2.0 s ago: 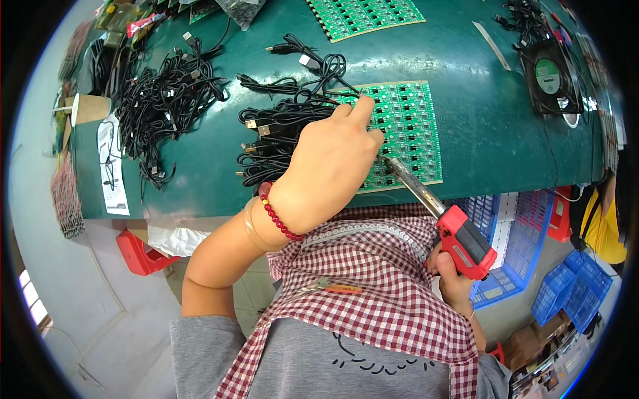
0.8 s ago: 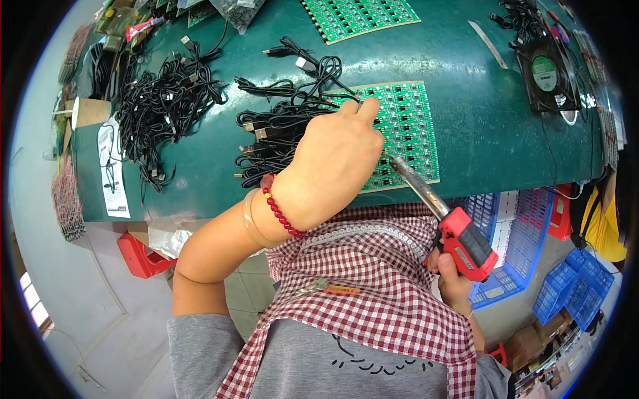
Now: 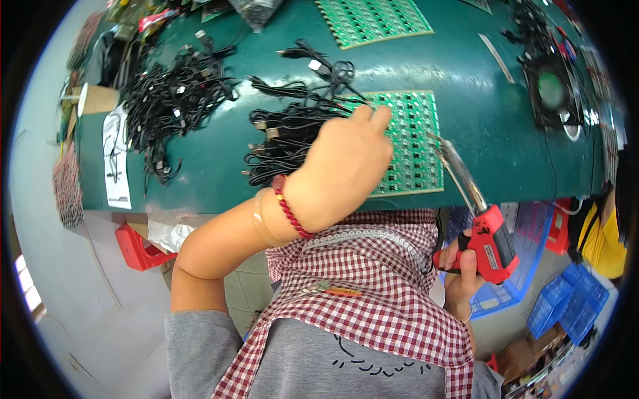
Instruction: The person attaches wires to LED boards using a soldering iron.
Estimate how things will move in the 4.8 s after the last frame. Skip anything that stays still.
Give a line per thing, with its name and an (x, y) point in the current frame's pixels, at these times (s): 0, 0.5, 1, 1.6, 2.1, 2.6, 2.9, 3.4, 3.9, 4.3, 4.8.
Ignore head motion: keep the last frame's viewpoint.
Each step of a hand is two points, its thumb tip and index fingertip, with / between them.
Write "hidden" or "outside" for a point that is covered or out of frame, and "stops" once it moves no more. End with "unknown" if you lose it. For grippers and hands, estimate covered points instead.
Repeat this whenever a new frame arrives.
red soldering gun: (489, 237) (519, 227) (514, 212) (459, 173) (464, 172) (470, 187) (483, 241) (467, 243) (469, 244) (474, 249) (463, 253)
black coiled USB cable: hidden (227, 89) (277, 128) (367, 204) (364, 201) (359, 142) (364, 141) hidden hidden hidden hidden
left hand: (370, 158)/(368, 154) (224, 72)/(226, 63) (282, 108)/(273, 107) (382, 202)/(376, 197) (384, 198)/(380, 196) (370, 168)/(364, 165) (367, 161)/(363, 161) (369, 160)/(363, 160) (370, 160)/(363, 160) (369, 162)/(362, 162) (371, 168)/(366, 168)
right hand: (468, 252)/(468, 228) (503, 238)/(498, 216) (476, 227)/(482, 198) (404, 204)/(411, 196) (408, 203)/(413, 196) (429, 212)/(437, 191) (459, 257)/(460, 235) (443, 262)/(447, 249) (440, 265)/(446, 251) (442, 270)/(447, 255) (438, 269)/(439, 263)

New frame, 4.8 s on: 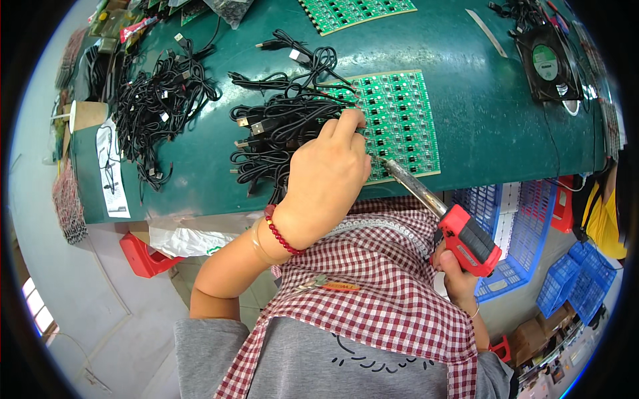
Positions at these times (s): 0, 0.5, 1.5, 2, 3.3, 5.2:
red soldering gun: (464, 235) (460, 237) (482, 231) (484, 231) (463, 229) (586, 210)
left hand: (359, 155)/(353, 154) (356, 156)/(352, 155) (349, 141)/(353, 130) (352, 131)/(355, 127) (359, 143)/(358, 139) (199, 59)/(199, 55)
right hand: (439, 254)/(441, 247) (433, 257)/(437, 248) (451, 250)/(455, 230) (454, 248)/(458, 228) (434, 251)/(437, 238) (575, 200)/(575, 183)

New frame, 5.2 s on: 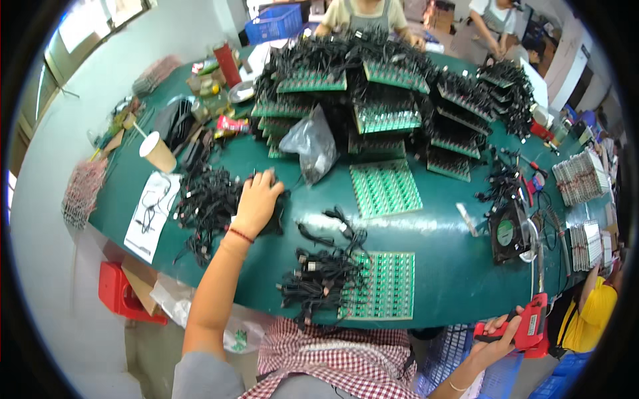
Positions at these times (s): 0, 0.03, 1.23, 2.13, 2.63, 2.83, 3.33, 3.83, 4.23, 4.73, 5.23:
red soldering gun: (531, 321) (530, 320) (464, 304) (434, 296) (426, 301) (425, 300) (414, 308) (425, 312) (438, 352) (429, 361) (438, 360)
black coiled USB cable: (279, 207) (277, 207) (359, 314) (349, 340) (364, 326) (361, 322) (359, 321) (348, 320) (321, 287) stops
left hand: (275, 192)/(275, 188) (273, 192)/(275, 189) (366, 316)/(368, 322) (378, 311)/(374, 312) (379, 322)/(376, 320) (378, 320)/(375, 318) (370, 318)/(371, 315) (364, 316)/(366, 312) (361, 306)/(358, 306) stops
right hand: (520, 318)/(522, 308) (518, 319)/(520, 309) (427, 316)/(442, 297) (399, 315)/(410, 299) (393, 320)/(396, 318) (391, 321)/(394, 319) (381, 327)/(395, 312) (387, 329)/(401, 311) (419, 365)/(422, 353) (404, 376)/(409, 368) (413, 373)/(415, 367)

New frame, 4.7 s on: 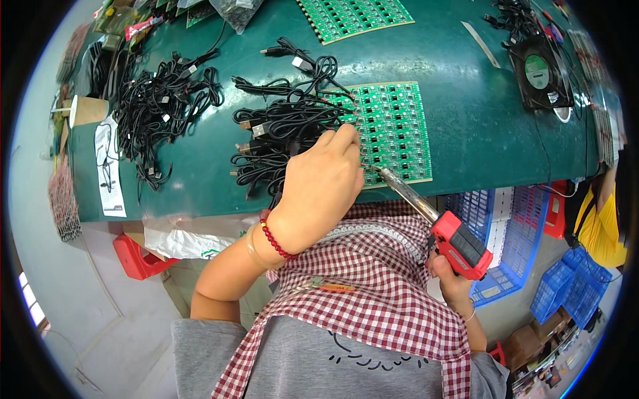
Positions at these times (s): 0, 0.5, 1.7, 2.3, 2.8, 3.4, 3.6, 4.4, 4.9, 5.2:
red soldering gun: (457, 240) (468, 241) (461, 248) (490, 218) (485, 185) (486, 178) (491, 180) (480, 173) (460, 187) (441, 185)
black coiled USB cable: (296, 152) (297, 150) (297, 154) (296, 155) (296, 166) (296, 166) (296, 166) hidden hidden hidden
black coiled USB cable: (214, 88) (214, 88) (214, 88) (214, 88) (214, 88) (217, 81) (223, 90) (331, 198) (335, 215) (349, 228)
left hand: (353, 166)/(349, 166) (352, 167)/(348, 164) (357, 171)/(352, 170) (355, 173)/(352, 173) (293, 97)/(296, 85) (200, 97)/(209, 80) (213, 97)/(225, 81) (338, 208)/(331, 187) (345, 211)/(330, 200) (374, 221)/(370, 209)
right hand: (429, 262)/(433, 250) (439, 259)/(441, 249) (433, 265)/(435, 252) (476, 234)/(464, 214) (472, 195)/(453, 179) (473, 188)/(454, 172) (478, 189)/(459, 173) (416, 198)/(439, 162) (403, 215)/(416, 188) (388, 219)/(391, 208)

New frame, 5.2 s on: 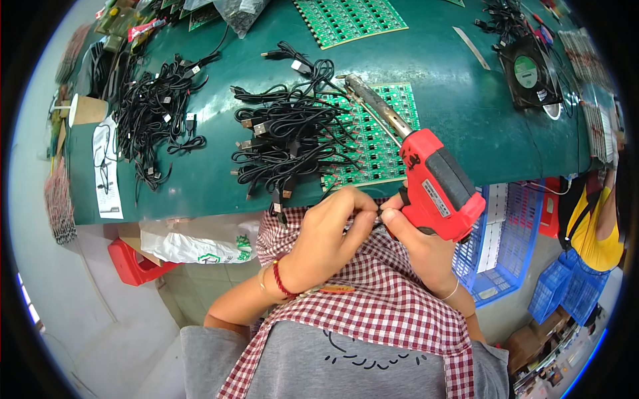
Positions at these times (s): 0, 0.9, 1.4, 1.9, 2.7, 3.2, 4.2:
red soldering gun: (436, 180) (438, 174) (426, 177) (470, 232) (462, 247) (463, 249) (458, 254)
black coiled USB cable: (348, 223) (352, 219) (354, 215) (346, 163) stops
left hand: (373, 217)/(368, 205) (376, 217)/(371, 213) (372, 214)/(367, 212) (353, 181)/(346, 182) (353, 179)/(346, 176) (355, 181)/(350, 179) (354, 181)/(353, 180)
right hand: (387, 214)/(389, 203) (391, 212)/(394, 207) (385, 212)/(387, 207) (445, 249)/(445, 228) (433, 266)/(433, 253) (437, 267)/(435, 255) (429, 269)/(429, 260)

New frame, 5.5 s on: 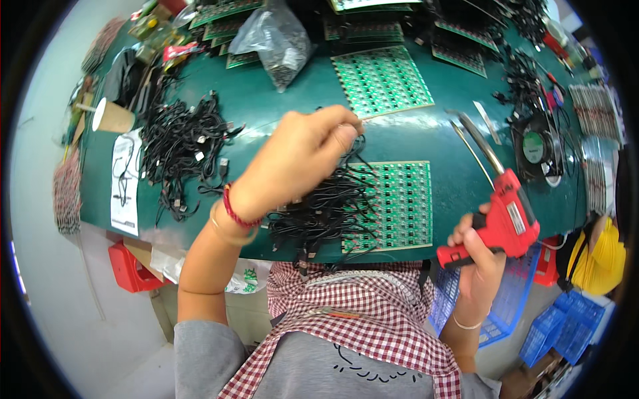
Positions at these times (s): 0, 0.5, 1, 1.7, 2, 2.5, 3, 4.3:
red soldering gun: (509, 211) (473, 164) (470, 168) (449, 173) (493, 186) (471, 229) (470, 229) (475, 242)
black coiled USB cable: (353, 140) (386, 193) (401, 199) (384, 202) hidden hidden hidden hidden
left hand: (352, 129)/(353, 131) (403, 193)/(397, 193) (402, 200)/(402, 194) (403, 200)/(400, 198) (395, 167)/(391, 164) (383, 159)/(380, 156) (386, 160)/(384, 158) (392, 162)/(387, 160)
right hand: (471, 231)/(483, 205) (425, 194)/(428, 189) (427, 199)/(432, 193) (412, 209)/(417, 199) (456, 210)/(467, 188) (451, 248)/(452, 237) (451, 247)/(450, 249) (453, 259)/(454, 249)

